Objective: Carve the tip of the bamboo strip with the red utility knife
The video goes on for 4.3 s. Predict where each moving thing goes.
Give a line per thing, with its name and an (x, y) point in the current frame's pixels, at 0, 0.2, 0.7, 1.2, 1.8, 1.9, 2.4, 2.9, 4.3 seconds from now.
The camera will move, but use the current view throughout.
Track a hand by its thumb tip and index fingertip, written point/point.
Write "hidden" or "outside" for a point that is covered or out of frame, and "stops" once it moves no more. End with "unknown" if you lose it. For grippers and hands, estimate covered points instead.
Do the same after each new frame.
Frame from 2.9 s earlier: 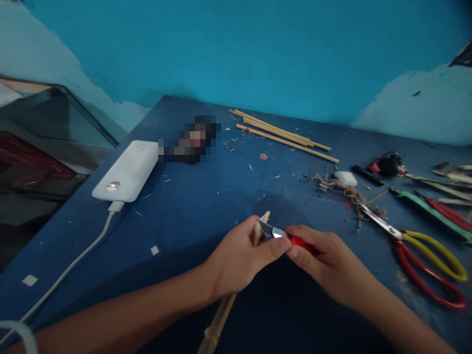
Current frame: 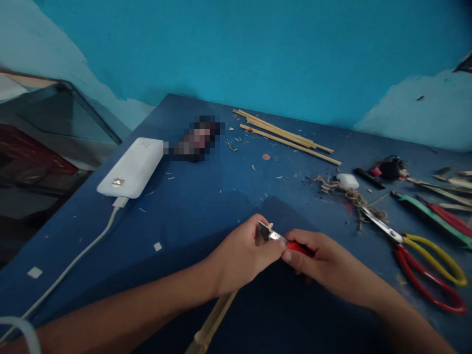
bamboo strip: (226, 299) (224, 303) (231, 296) (222, 300) (225, 310) (227, 312) (229, 303) (228, 308) (230, 316)
red utility knife: (294, 247) (294, 247) (296, 244) (295, 251) (292, 251) (291, 250) (299, 259) (302, 263) (290, 250)
left hand: (284, 242)/(274, 241) (284, 243)/(273, 243) (290, 241)/(283, 249) (291, 251)/(288, 259) (286, 239)/(282, 255) (285, 237)/(280, 253) (293, 252)/(287, 260) (298, 259)/(281, 262) (286, 241)/(284, 255)
right hand: (282, 253)/(287, 262) (282, 253)/(286, 262) (283, 251)/(285, 255) (287, 238)/(293, 257) (283, 234)/(287, 254) (283, 232)/(286, 252) (282, 233)/(294, 261) (282, 240)/(296, 266) (284, 232)/(287, 255)

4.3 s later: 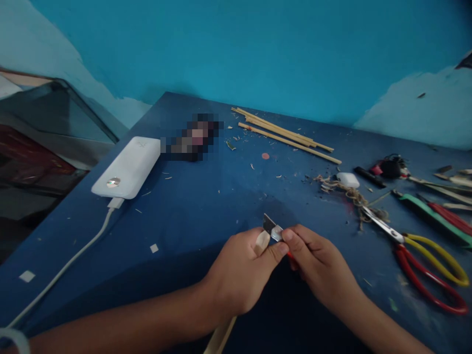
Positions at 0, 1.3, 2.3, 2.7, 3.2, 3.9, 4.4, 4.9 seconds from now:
bamboo strip: (227, 321) (232, 324) (234, 315) (229, 318) (232, 322) (235, 307) (234, 319) (233, 325)
red utility knife: (289, 252) (294, 259) (301, 268) (297, 262) (292, 252) (302, 268) (298, 263) (292, 256)
left hand: (285, 243)/(283, 257) (295, 252)/(297, 262) (305, 268)/(298, 277) (298, 255)/(299, 269) (288, 244)/(284, 260) (299, 266)/(281, 279) (301, 254)/(299, 268) (295, 247)/(292, 256)
right hand: (283, 234)/(287, 257) (284, 240)/(291, 266) (286, 243)/(299, 272) (286, 238)/(297, 266) (286, 236)/(292, 260) (285, 241)/(301, 273) (284, 235)/(296, 264) (283, 236)/(292, 261)

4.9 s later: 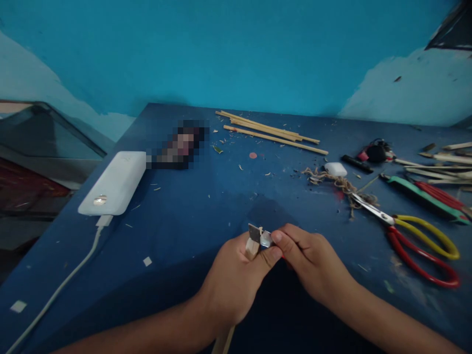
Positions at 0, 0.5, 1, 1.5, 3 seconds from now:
left hand: (283, 244)/(283, 253) (279, 245)/(275, 260) (278, 245)/(278, 256) (275, 242)/(267, 261) unknown

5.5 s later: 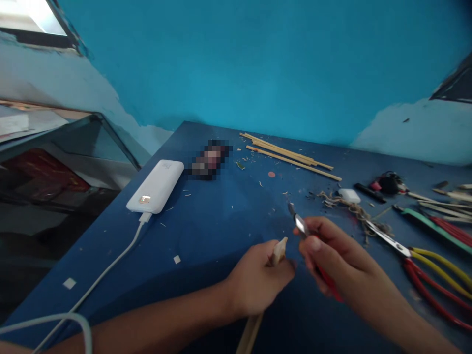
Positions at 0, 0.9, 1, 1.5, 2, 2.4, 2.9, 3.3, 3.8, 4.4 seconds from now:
red utility knife: (316, 256) (313, 262) (314, 262) (310, 260) (303, 259) (302, 258) (311, 266) (313, 267) stops
right hand: (302, 238)/(294, 243) (301, 271)/(308, 279) (300, 269)/(304, 277) (296, 265)/(305, 276) (289, 261)/(294, 268) (289, 257)/(292, 268) (293, 274)/(301, 283) (297, 279)/(307, 287) (301, 283)/(313, 286) (301, 277)/(307, 281)

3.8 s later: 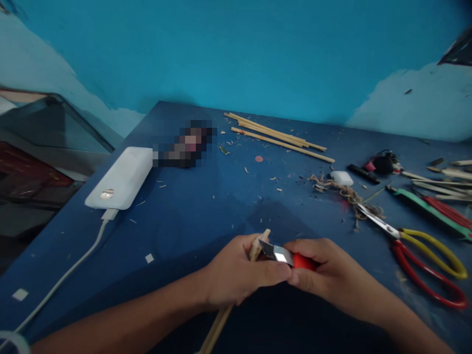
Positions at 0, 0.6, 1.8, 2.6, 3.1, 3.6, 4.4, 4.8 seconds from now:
bamboo strip: (225, 312) (232, 314) (252, 311) (249, 312) (231, 320) (233, 315) (232, 314) (228, 317)
red utility knife: (299, 261) (300, 259) (307, 255) (306, 255) (303, 253) (297, 258) stops
left hand: (292, 270)/(269, 275) (295, 272)/(279, 268) (279, 280)/(283, 293) (289, 272)/(281, 296) (275, 244)/(277, 260) (269, 254)/(269, 266) (285, 253)/(280, 260) (287, 255)/(281, 258)
right hand: (282, 281)/(296, 282) (283, 274)/(291, 276) (283, 268)/(282, 263) (284, 265)/(284, 262) (288, 261)/(291, 269) (280, 268)/(290, 276) (282, 268)/(293, 276) (281, 268)/(288, 274)

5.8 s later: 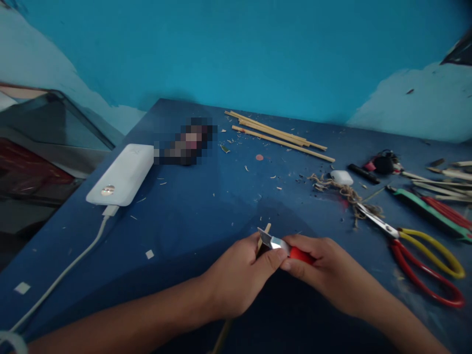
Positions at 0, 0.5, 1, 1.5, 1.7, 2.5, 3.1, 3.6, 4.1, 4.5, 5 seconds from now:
bamboo strip: (229, 317) (229, 315) (222, 315) (223, 316) (226, 316) (223, 320) (219, 322) (221, 320) (214, 316) (213, 319) (215, 321)
red utility knife: (295, 253) (294, 250) (295, 255) (294, 255) (294, 254) (289, 250) (288, 247) (292, 248) (291, 246) (288, 254) (285, 252)
left hand: (283, 246)/(287, 260) (284, 243)/(288, 249) (285, 252)/(279, 264) (285, 253)/(287, 270) (283, 249)/(289, 259) (275, 235)/(270, 255) (277, 239)/(277, 252) (280, 247)/(277, 254) (279, 243)/(275, 249) (280, 247)/(274, 250) (277, 240)/(272, 253)
right hand: (280, 261)/(290, 272) (278, 257)/(282, 263) (278, 268)/(284, 274) (277, 265)/(284, 272) (276, 265)/(279, 269) (272, 253)/(279, 259) (274, 254)/(271, 252) (279, 255)/(285, 266) (279, 248)/(284, 264) (279, 240)/(288, 264) (279, 235)/(289, 261)

